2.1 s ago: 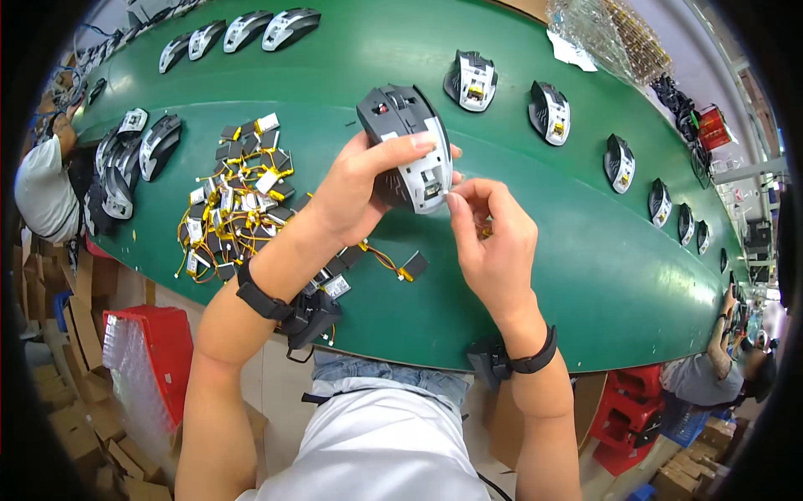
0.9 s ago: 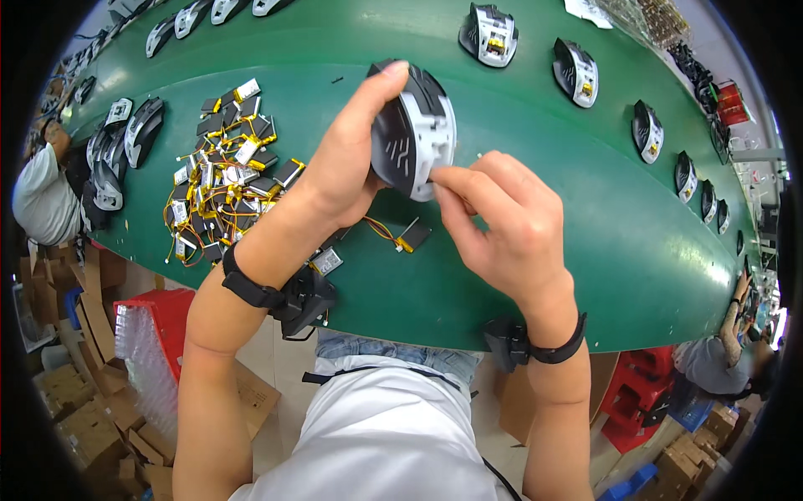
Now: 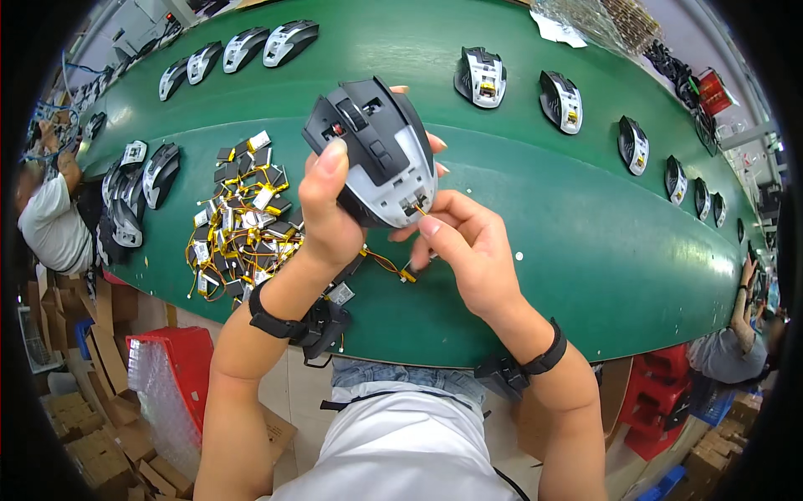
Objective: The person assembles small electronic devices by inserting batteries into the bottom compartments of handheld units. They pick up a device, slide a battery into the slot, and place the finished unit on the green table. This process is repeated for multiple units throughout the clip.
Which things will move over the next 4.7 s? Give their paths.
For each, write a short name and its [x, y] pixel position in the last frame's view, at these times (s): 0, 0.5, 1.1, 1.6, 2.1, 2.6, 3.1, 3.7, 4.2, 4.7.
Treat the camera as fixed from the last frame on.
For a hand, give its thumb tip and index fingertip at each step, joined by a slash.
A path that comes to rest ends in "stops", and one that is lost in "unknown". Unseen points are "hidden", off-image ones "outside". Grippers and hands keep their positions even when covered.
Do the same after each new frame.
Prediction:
black and silver computer mouse: [373, 153] [386, 168] [351, 138] [386, 158] [389, 166] [383, 162] [393, 167] [394, 168] [372, 156] [380, 155]
small battery with yellow tape and wires: [427, 254] [437, 261] [432, 240] [479, 188] [422, 204] [403, 202] [401, 204] [406, 192] [382, 168] [395, 166]
left hand: [331, 135]/[401, 94] [358, 177]/[412, 106] [309, 107]/[382, 90] [349, 115]/[418, 121] [354, 118]/[414, 133] [345, 117]/[410, 127] [371, 122]/[427, 144] [367, 121]/[419, 143] [333, 121]/[390, 129] [341, 115]/[400, 126]
right hand: [421, 220]/[411, 214] [424, 222]/[405, 221] [425, 233]/[417, 207] [486, 205]/[474, 161] [418, 211]/[429, 177] [411, 225]/[411, 186] [419, 224]/[425, 209] [425, 208]/[435, 201] [409, 226]/[397, 187] [411, 230]/[400, 190]

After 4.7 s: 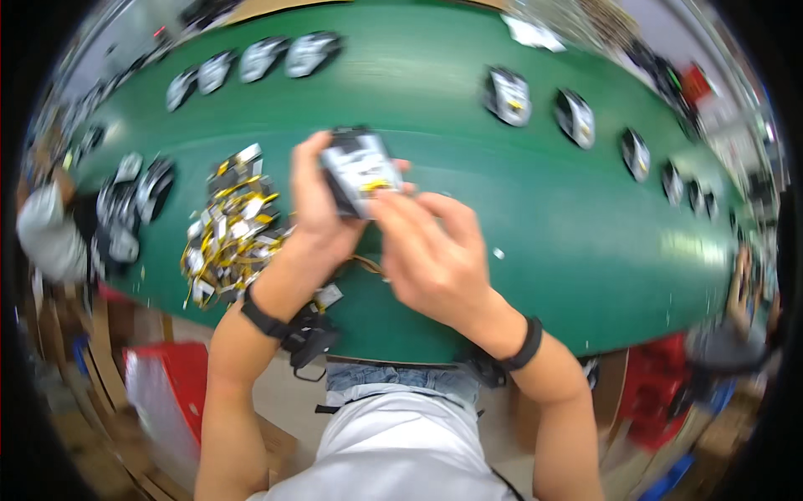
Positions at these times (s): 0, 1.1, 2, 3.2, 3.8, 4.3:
black and silver computer mouse: [360, 170] [396, 78] [504, 87] stops
black and silver computer mouse: [312, 54] [312, 54] [386, 61] [376, 144] [377, 142] [390, 147]
small battery with yellow tape and wires: [373, 182] hidden [508, 97] stops
small battery with yellow tape and wires: hidden hidden [415, 296] [462, 233] [443, 233] [457, 228]
left hand: [321, 134]/[378, 140] [366, 26]/[388, 41] [439, 50]/[413, 39] [388, 120]/[385, 106] [387, 126]/[373, 112] [359, 110]/[383, 117]
right hand: [394, 242]/[380, 204] [300, 142]/[316, 118] [391, 268]/[403, 224] [444, 228]/[442, 206] [417, 236]/[425, 221] [454, 201]/[452, 200]

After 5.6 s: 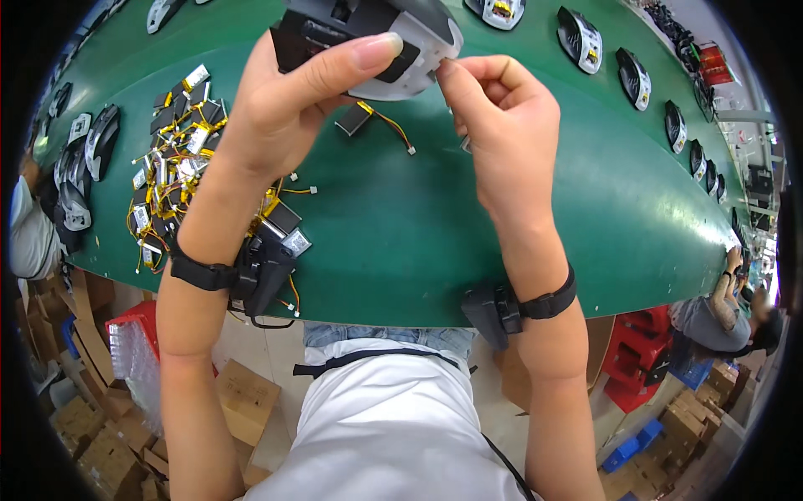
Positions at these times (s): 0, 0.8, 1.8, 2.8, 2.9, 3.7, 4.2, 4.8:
black and silver computer mouse: [370, 44] [363, 35] [351, 44] [361, 74] [364, 76] [355, 74] [342, 68] [345, 67]
small battery with yellow tape and wires: [467, 142] [454, 131] [419, 84] [379, 129] [378, 130] [377, 109] [362, 90] [359, 88]
left hand: [366, 47]/[388, 17] [373, 24]/[382, 19] outside/[369, 27] [354, 22]/[368, 36] [358, 26]/[372, 42] [338, 23]/[363, 46] [316, 16]/[350, 36] [317, 15]/[352, 36]
right hand: [443, 66]/[449, 74] [420, 74]/[425, 76] [409, 83]/[417, 46] [377, 147]/[392, 133] [376, 149]/[400, 141] [377, 128]/[382, 115] [395, 151]/[364, 94] [413, 141]/[374, 89]

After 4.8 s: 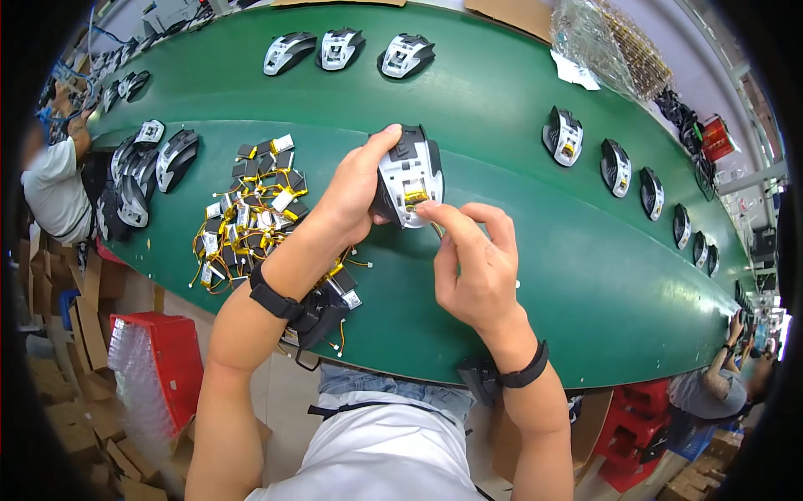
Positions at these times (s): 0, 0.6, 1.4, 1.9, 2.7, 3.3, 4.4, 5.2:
black and silver computer mouse: [408, 175] [463, 83] [524, 125] stops
black and silver computer mouse: [405, 55] [413, 56] [418, 57] [432, 67] [418, 167] [420, 181] [412, 190] [407, 177]
small battery with yellow tape and wires: [415, 193] [481, 115] [527, 135] stops
small battery with yellow tape and wires: [406, 217] [406, 217] [401, 239] [488, 221] [461, 247] [475, 240] hidden [433, 267]
left hand: [394, 129]/[416, 150] [483, 45]/[482, 71] [444, 63]/[405, 36] [450, 26]/[454, 46] [386, 133]/[446, 124] [406, 132]/[439, 134] [389, 143]/[417, 153] [392, 186]/[411, 102]
right hand: [451, 243]/[433, 206] [441, 244]/[451, 234] [421, 236]/[423, 223] [469, 202]/[461, 197] [465, 222]/[464, 218] [447, 236]/[450, 229] [435, 249]/[431, 241] [430, 236]/[410, 217]

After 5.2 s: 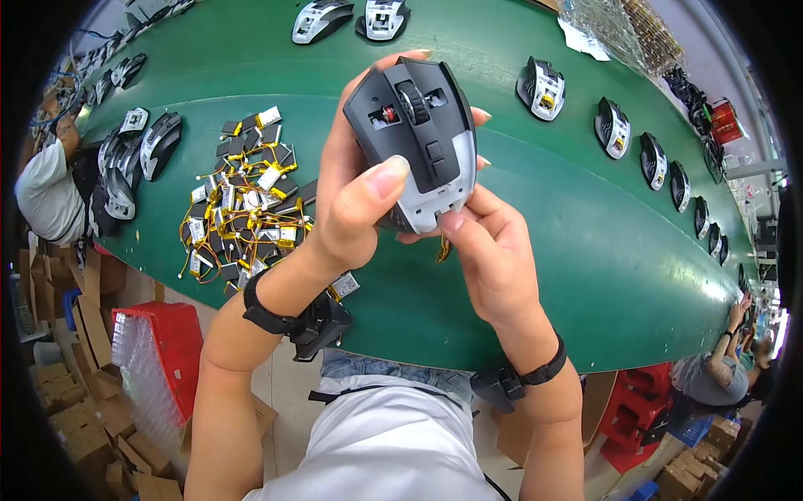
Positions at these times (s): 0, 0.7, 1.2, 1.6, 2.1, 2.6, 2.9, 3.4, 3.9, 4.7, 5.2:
black and silver computer mouse: [414, 144] [365, 118] [417, 158] [400, 148] [424, 172] [411, 158] [402, 157] [395, 148] [416, 36] [506, 96] [506, 96]
black and silver computer mouse: [383, 18] [383, 18] [383, 18] [383, 18] [383, 18] [383, 18] [383, 18] [383, 18] [413, 23] [431, 27] outside
small battery with yellow tape and wires: [445, 248] [460, 204] [478, 181] [425, 188] [436, 205] [426, 188] [418, 179] [414, 174] [438, 68] [509, 108] [509, 108]
small battery with yellow tape and wires: hidden hidden hidden hidden hidden hidden hidden hidden hidden [390, 207] [424, 206]
left hand: [398, 154]/[416, 55] [327, 76]/[402, 72] [386, 110]/[444, 122] [376, 104]/[427, 116] [407, 117]/[447, 141] [393, 109]/[436, 131] [368, 106]/[420, 121] [363, 101]/[418, 113] outside/[444, 6] [454, 24]/[414, 1] [470, 10]/outside
right hand: [442, 214]/[418, 190] [456, 205]/[445, 186] [467, 194]/[479, 156] [445, 209]/[437, 173] [440, 211]/[457, 197] [438, 215]/[452, 208] [422, 215]/[425, 194] [439, 229]/[421, 191] [381, 247]/[375, 223] [404, 169]/[411, 162] [431, 164]/[429, 155]

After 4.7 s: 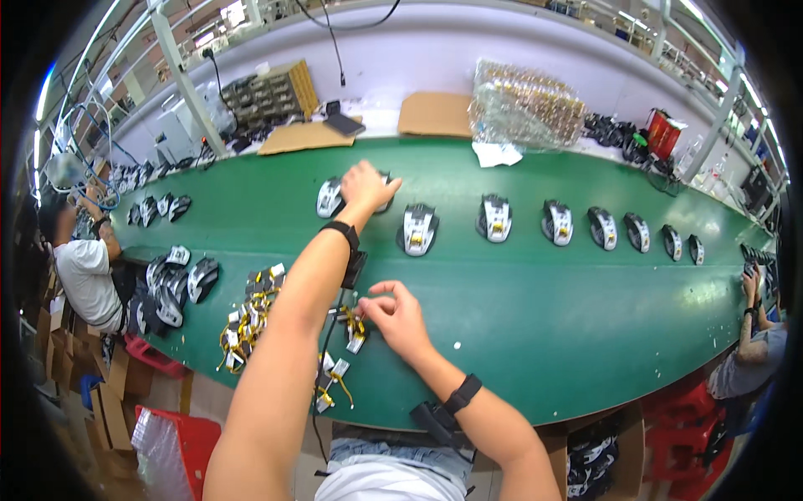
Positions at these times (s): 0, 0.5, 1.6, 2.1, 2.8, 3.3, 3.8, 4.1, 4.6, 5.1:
black and silver computer mouse: [376, 190] [370, 174] [332, 289] [324, 284] [333, 279] [341, 286] [341, 289] [334, 285] [349, 296] [347, 299]
small battery with yellow tape and wires: [358, 328] [380, 325] [387, 335] [384, 330] [386, 329] [381, 292] [360, 305] [353, 307] [360, 315] [353, 310]
left hand: [392, 183]/[363, 170] [384, 180]/[367, 161] [356, 316]/[359, 268] [338, 306]/[350, 260] [328, 268]/[346, 260] [336, 272]/[357, 268] [336, 273]/[356, 270] [332, 272]/[346, 269] [354, 288]/[360, 279] [345, 280]/[359, 286]
right hand: [362, 301]/[368, 296] [379, 295]/[379, 290] [371, 308]/[380, 311] [365, 299]/[376, 298] [367, 309]/[375, 304] [379, 292]/[376, 292] [362, 312]/[366, 300] [366, 318]/[355, 299] [368, 324]/[369, 317] [364, 322]/[367, 316]

